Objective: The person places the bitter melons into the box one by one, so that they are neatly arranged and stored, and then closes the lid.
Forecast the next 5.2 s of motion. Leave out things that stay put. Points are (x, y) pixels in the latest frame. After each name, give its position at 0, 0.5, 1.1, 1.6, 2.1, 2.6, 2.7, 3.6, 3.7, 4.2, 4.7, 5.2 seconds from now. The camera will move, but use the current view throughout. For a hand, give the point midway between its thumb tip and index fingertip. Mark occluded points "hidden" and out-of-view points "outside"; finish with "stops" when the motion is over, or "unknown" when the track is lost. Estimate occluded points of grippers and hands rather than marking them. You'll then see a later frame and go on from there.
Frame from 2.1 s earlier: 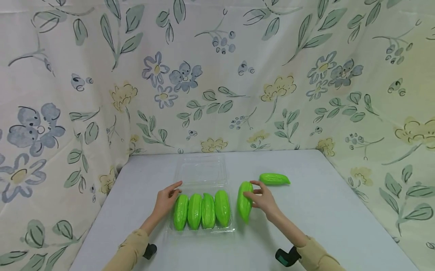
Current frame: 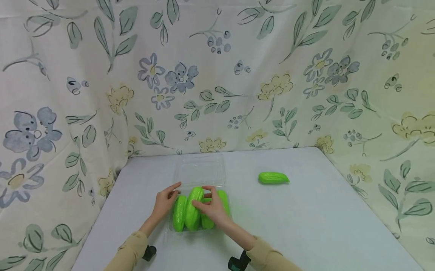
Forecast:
green bitter melon: (194, 208) (187, 208) stops
right hand: (196, 195) (189, 195) (186, 198) (187, 198) (186, 200) (186, 200) (186, 200) (188, 202) (188, 203) (191, 211) (203, 208) (222, 196)

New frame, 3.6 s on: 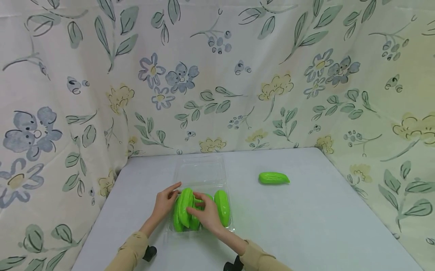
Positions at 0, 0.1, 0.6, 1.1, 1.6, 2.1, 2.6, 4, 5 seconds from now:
right hand: (188, 202) (188, 203) (192, 211) (204, 208) (222, 196) (250, 185) (275, 181) (282, 177) (278, 175)

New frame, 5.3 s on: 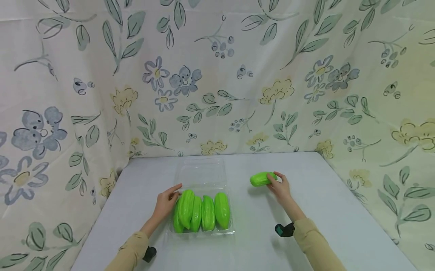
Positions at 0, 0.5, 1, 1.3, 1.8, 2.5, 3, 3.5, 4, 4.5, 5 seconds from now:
green bitter melon: (263, 178) (252, 180) (244, 182) (239, 184) (227, 191) (215, 203) (213, 206) stops
left hand: (178, 190) (178, 190) (179, 190) (178, 190) (179, 190) (178, 190) (178, 190) (179, 190) (179, 190) (178, 185) (166, 181)
right hand: (272, 175) (260, 173) (250, 174) (244, 175) (230, 180) (215, 191) (212, 194) (211, 196) (212, 195) (226, 182) (233, 179)

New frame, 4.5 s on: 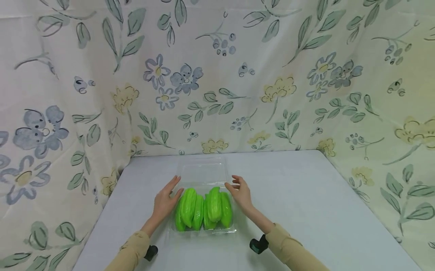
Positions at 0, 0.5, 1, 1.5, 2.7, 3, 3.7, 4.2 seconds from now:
green bitter melon: (188, 207) (188, 207) (188, 207) (195, 207) (199, 205) (199, 205) (211, 184) (212, 180)
green bitter melon: (214, 205) (214, 205) (214, 205) (221, 204) (226, 204) (226, 204) (234, 184) (235, 180)
clear plastic clamshell box: (203, 196) (203, 196) (204, 195) (209, 192) (214, 208) (214, 207) (224, 186) (224, 183)
left hand: (180, 184) (168, 180) (175, 181) (180, 180) (178, 220) (180, 233) (196, 205) (198, 201)
right hand: (228, 181) (235, 178) (231, 179) (237, 174) (239, 198) (239, 197) (253, 202) (250, 199)

